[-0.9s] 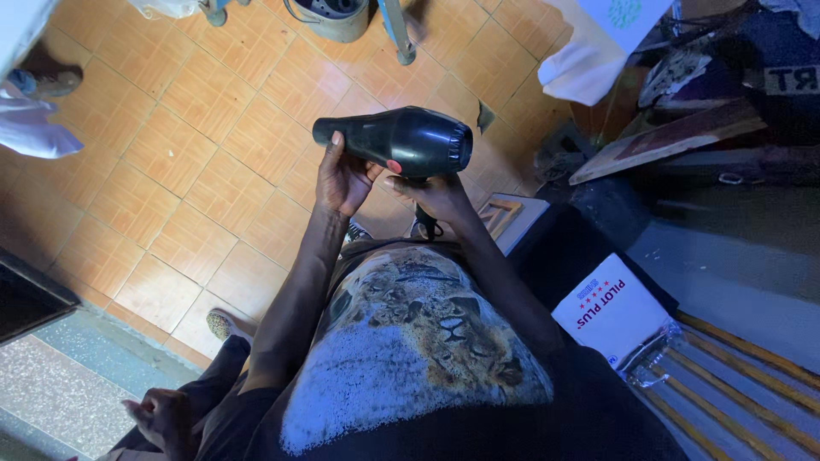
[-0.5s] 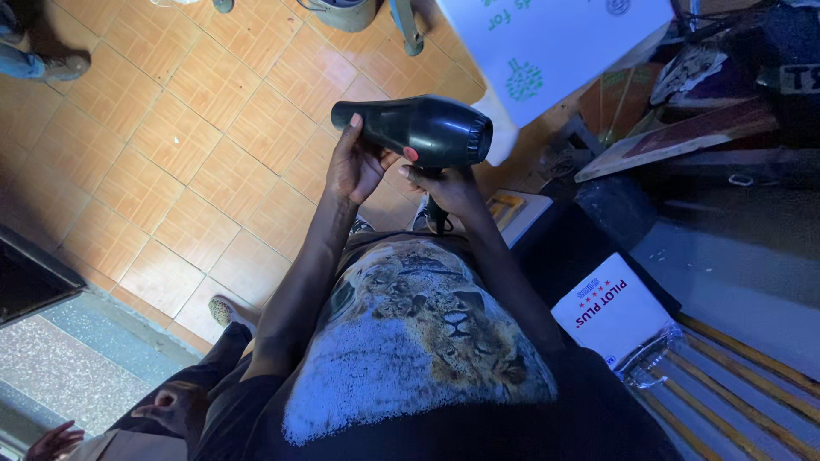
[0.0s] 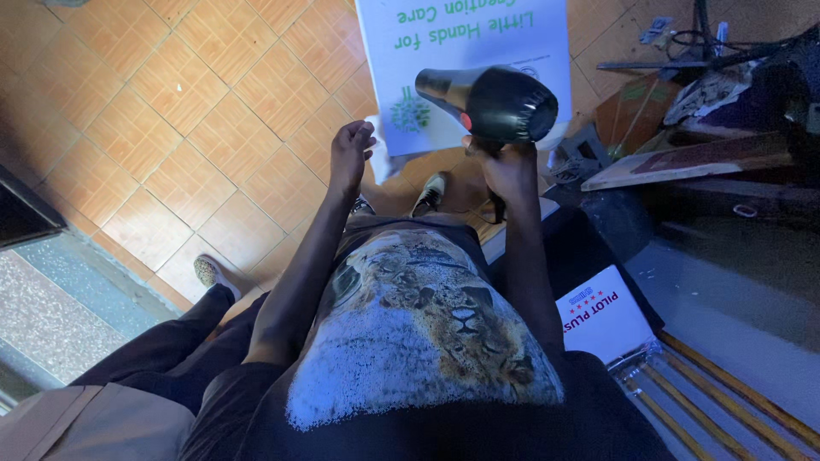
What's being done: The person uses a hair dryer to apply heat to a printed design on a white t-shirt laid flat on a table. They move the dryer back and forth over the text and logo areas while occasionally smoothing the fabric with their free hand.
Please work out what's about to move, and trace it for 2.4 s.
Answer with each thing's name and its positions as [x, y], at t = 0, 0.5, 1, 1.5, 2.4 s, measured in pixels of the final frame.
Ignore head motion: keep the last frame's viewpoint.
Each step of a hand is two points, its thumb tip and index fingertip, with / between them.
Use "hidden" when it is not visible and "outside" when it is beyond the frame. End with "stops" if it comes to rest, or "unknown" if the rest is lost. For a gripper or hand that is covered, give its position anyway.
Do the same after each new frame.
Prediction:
black hair dryer: [497, 104] [389, 96] [375, 105] [387, 103] [407, 108]
left hand: [370, 124]/[366, 124] [296, 133]/[303, 130] [294, 134]/[297, 131] [312, 129]/[311, 125] [327, 125]/[320, 111]
right hand: [457, 139]/[485, 118] [393, 130]/[413, 129] [377, 134]/[401, 140] [388, 138]/[415, 132] [418, 133]/[439, 128]

